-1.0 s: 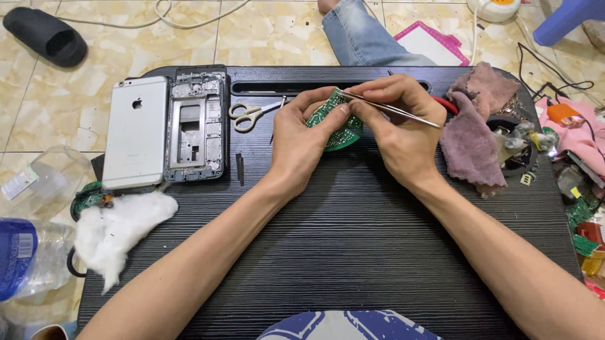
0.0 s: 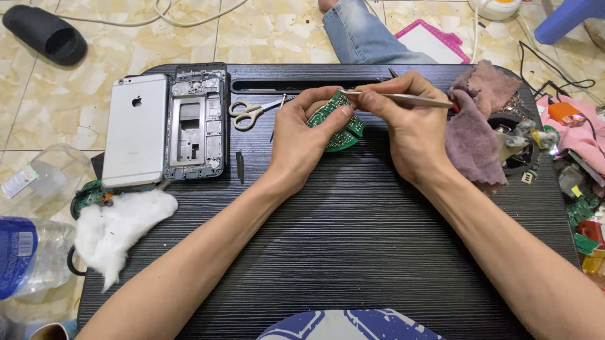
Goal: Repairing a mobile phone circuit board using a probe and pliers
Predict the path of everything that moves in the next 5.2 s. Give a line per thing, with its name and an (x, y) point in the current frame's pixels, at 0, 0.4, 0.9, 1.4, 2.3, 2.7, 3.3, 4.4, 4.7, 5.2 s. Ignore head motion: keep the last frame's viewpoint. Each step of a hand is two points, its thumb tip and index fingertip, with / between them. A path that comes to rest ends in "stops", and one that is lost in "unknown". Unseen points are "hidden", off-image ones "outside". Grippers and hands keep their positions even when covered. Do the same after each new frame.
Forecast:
green circuit board: (337, 124) (337, 125) (339, 126) (340, 126) (340, 122) (341, 125) (330, 123) (301, 100) (256, 89) (218, 57)
metal tweezers: (399, 98) (394, 99) (399, 99) (405, 88) (404, 92) (403, 90) (415, 85) (308, 107) (274, 100) (236, 72)
red-handled pliers: (439, 99) (439, 99) (439, 99) (439, 99) (439, 99) (439, 99) (439, 99) (439, 99) (413, 93) (293, 94)
left hand: (351, 110)/(341, 90) (348, 108)/(338, 89) (355, 110)/(346, 92) (357, 111)/(347, 92) (351, 103)/(342, 88) (356, 110)/(346, 90) (325, 97)/(327, 81) (306, 88)/(304, 85) (268, 77)/(272, 74) (230, 43)/(232, 43)
right hand: (360, 92)/(378, 94) (352, 96)/(370, 97) (363, 94)/(383, 96) (372, 85)/(387, 88) (370, 88)/(385, 87) (373, 85)/(387, 81) (376, 83)/(376, 87) (357, 113)/(345, 93) (397, 100)/(397, 84) (315, 116)/(277, 117)

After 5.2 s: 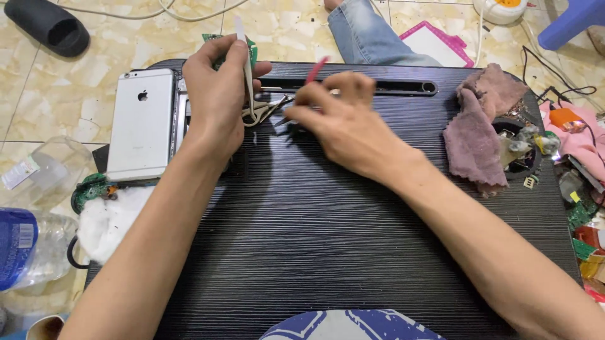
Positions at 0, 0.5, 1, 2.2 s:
green circuit board: (230, 53) (238, 49) (260, 71) (259, 79)
metal tweezers: (247, 68) (257, 65) (282, 85) (287, 89)
red-handled pliers: (304, 93) (283, 115) (290, 112) (290, 112)
mauve cleaning cloth: (479, 127) (479, 127) (483, 91) (424, 90)
left hand: (242, 40)/(243, 39) (250, 38)/(256, 34) (280, 65)/(282, 58) (273, 73)/(278, 72)
right hand: (323, 115)/(286, 114) (294, 136)/(269, 129) (471, 117)/(457, 88) (427, 120)/(421, 101)

